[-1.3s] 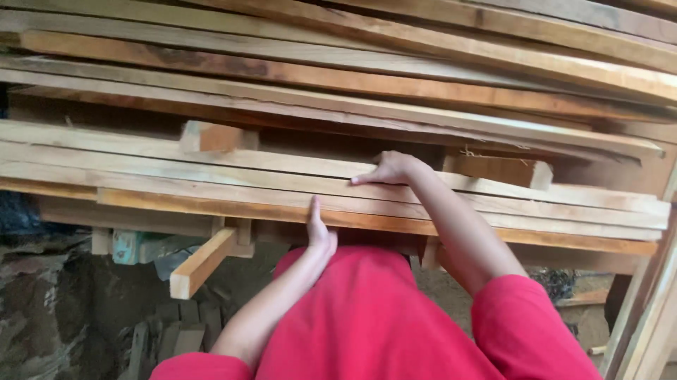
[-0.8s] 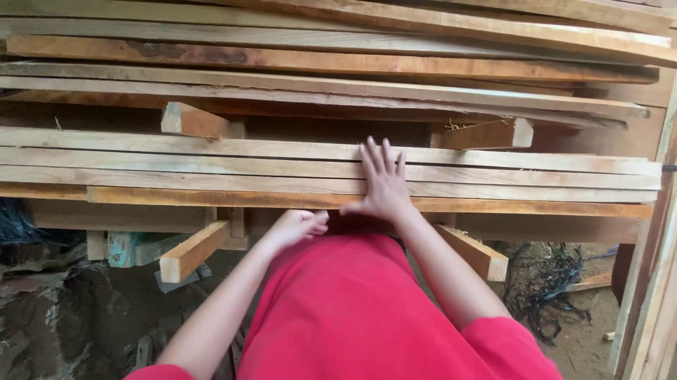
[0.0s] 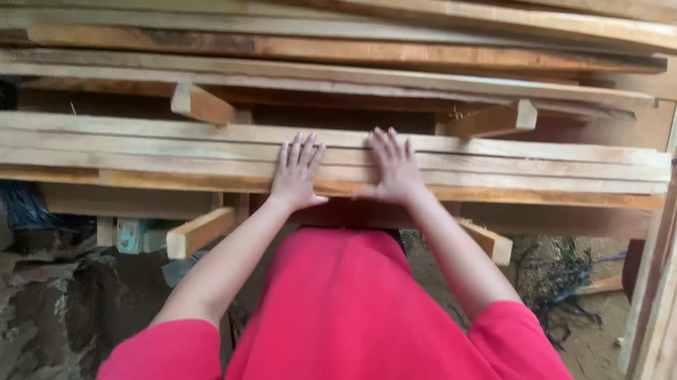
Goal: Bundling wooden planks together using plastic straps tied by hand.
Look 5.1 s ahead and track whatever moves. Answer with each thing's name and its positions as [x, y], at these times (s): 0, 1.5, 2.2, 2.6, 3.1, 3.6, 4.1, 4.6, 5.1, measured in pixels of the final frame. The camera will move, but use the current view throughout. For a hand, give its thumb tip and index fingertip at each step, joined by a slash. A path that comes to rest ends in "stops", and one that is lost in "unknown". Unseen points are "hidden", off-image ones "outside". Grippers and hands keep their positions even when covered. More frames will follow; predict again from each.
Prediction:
left hand: [321, 201]/[322, 145] [270, 188]/[296, 207] [226, 155]/[252, 175] [285, 194]/[286, 206] [297, 169]/[279, 134] [300, 165]/[281, 131] [317, 174]/[291, 129] [309, 176]/[293, 125] [122, 182]/[130, 170]
right hand: [353, 196]/[370, 136] [271, 147]/[300, 140] [265, 150]/[288, 140] [320, 170]/[335, 134] [331, 175]/[353, 137] [330, 172]/[353, 134] [334, 172]/[355, 134] [334, 169]/[355, 131] [237, 178]/[235, 171]

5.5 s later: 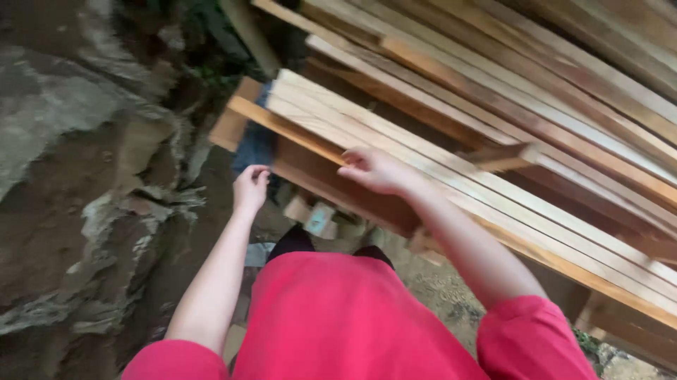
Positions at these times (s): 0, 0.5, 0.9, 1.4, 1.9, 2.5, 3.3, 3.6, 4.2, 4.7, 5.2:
dark plastic strap: hidden [282, 163] [294, 169] [358, 168] [439, 128] [427, 157] [442, 159] [444, 173] [589, 228] [589, 237] [580, 260]
left hand: [265, 174]/[268, 170] [268, 166]/[276, 159] [274, 163]/[275, 154] [273, 159]/[273, 153] [284, 163]/[279, 152] [424, 178]/[409, 159] [433, 186]/[416, 158] [436, 186]/[419, 158] [564, 289]/[574, 240] [586, 304]/[597, 265] [507, 278]/[506, 268]
right hand: [343, 172]/[345, 158] [282, 166]/[289, 163] [290, 175]/[297, 175] [368, 187]/[367, 186] [442, 149]/[441, 152] [431, 165]/[427, 163] [443, 161]/[438, 164] [447, 175]/[439, 177] [589, 229]/[588, 229] [590, 241]/[577, 232] [605, 228]/[580, 229]

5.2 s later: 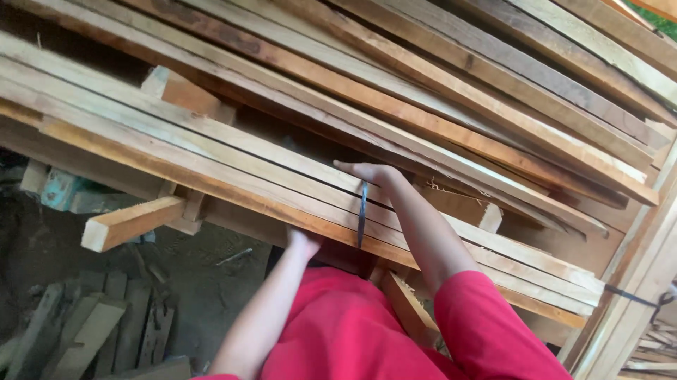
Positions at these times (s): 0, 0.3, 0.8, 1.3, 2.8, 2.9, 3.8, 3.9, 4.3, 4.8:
dark plastic strap: [363, 206] [359, 206] [369, 226] [362, 207] [349, 192] stops
left hand: [300, 232]/[311, 222] [303, 235]/[313, 226] [321, 251]/[323, 240] [349, 256]/[339, 258] [358, 182]/[354, 172] [344, 181]/[346, 173] [357, 169]/[357, 164] [356, 170]/[357, 165] [356, 168]/[353, 166] [357, 190]/[356, 190]
right hand: [336, 164]/[351, 170] [327, 160]/[347, 167] [381, 207]/[360, 191] [368, 171]/[367, 179] [358, 168]/[355, 178] [358, 167]/[353, 175] [360, 171]/[363, 163] [364, 178]/[361, 164] [362, 183]/[359, 182] [368, 165]/[369, 176]

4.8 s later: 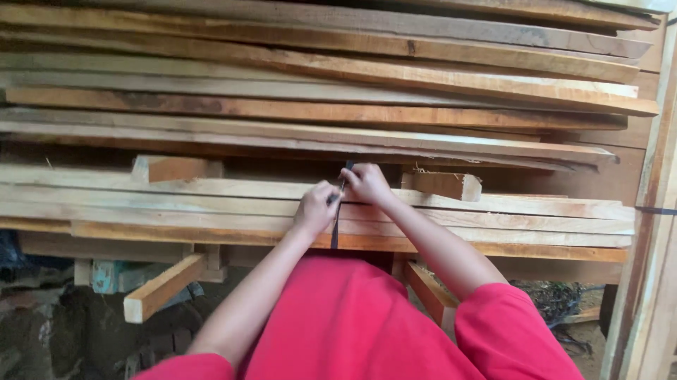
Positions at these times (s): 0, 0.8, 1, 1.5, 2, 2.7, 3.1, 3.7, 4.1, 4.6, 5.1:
left hand: [340, 198]/[338, 198] [332, 202]/[327, 211] [344, 167]/[337, 170] [339, 196]/[329, 173] [334, 179]/[339, 186] [347, 197]/[345, 195] [346, 197]/[344, 196] [343, 195]/[342, 200] [331, 171]/[328, 177] [329, 185]/[330, 183] [335, 183]/[337, 183]
right hand: [343, 172]/[349, 180] [341, 174]/[344, 180] [348, 173]/[350, 175] [345, 174]/[347, 179] [346, 177]/[348, 186] [339, 170]/[342, 176] [340, 182]/[339, 189] [341, 180]/[343, 187] [337, 181]/[337, 180] [343, 182]/[341, 182] [347, 187]/[344, 180]

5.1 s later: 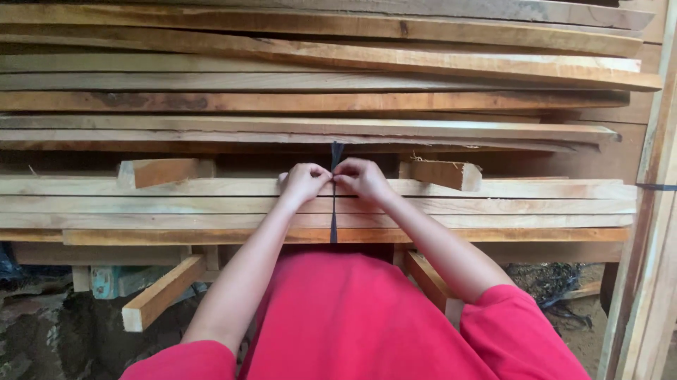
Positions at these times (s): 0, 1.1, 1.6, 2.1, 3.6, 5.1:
dark plastic strap: [334, 197] [333, 200] [333, 197] [333, 198] [312, 203] [312, 203]
left hand: [326, 177]/[328, 177] [327, 178]/[328, 179] [326, 167]/[319, 166] [320, 165]/[313, 167] [125, 241]/[97, 197] [33, 238]/[38, 234]
right hand: [338, 181]/[335, 174] [337, 181]/[338, 179] [337, 188]/[345, 188] [335, 181]/[345, 180] [152, 246]/[155, 195] [51, 230]/[74, 229]

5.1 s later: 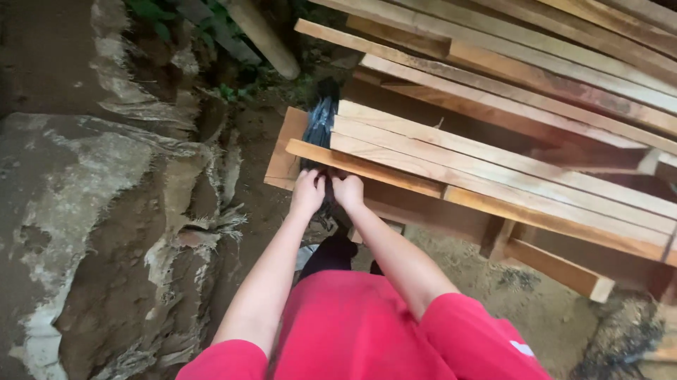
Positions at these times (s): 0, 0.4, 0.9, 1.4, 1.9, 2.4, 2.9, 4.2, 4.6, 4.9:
dark plastic strap: [329, 182] [342, 190] [356, 187] [531, 142] [498, 144] [501, 207] [517, 215] [515, 159] [512, 163] [489, 172]
left hand: [324, 178]/[323, 175] [329, 177]/[322, 173] [328, 182]/[323, 177] [326, 184]/[321, 177] [401, 199]/[389, 200] [436, 197]/[433, 192] [469, 218]/[459, 215] [532, 174]/[521, 186] [539, 153]/[521, 167] [510, 145]/[497, 153]
right hand: [328, 174]/[336, 179] [345, 184]/[347, 180] [358, 192]/[356, 188] [545, 148]/[531, 154] [490, 135]/[483, 124] [479, 141]/[469, 153] [509, 165]/[497, 153] [513, 161]/[510, 156] [505, 166]/[504, 166] [492, 165]/[493, 165]

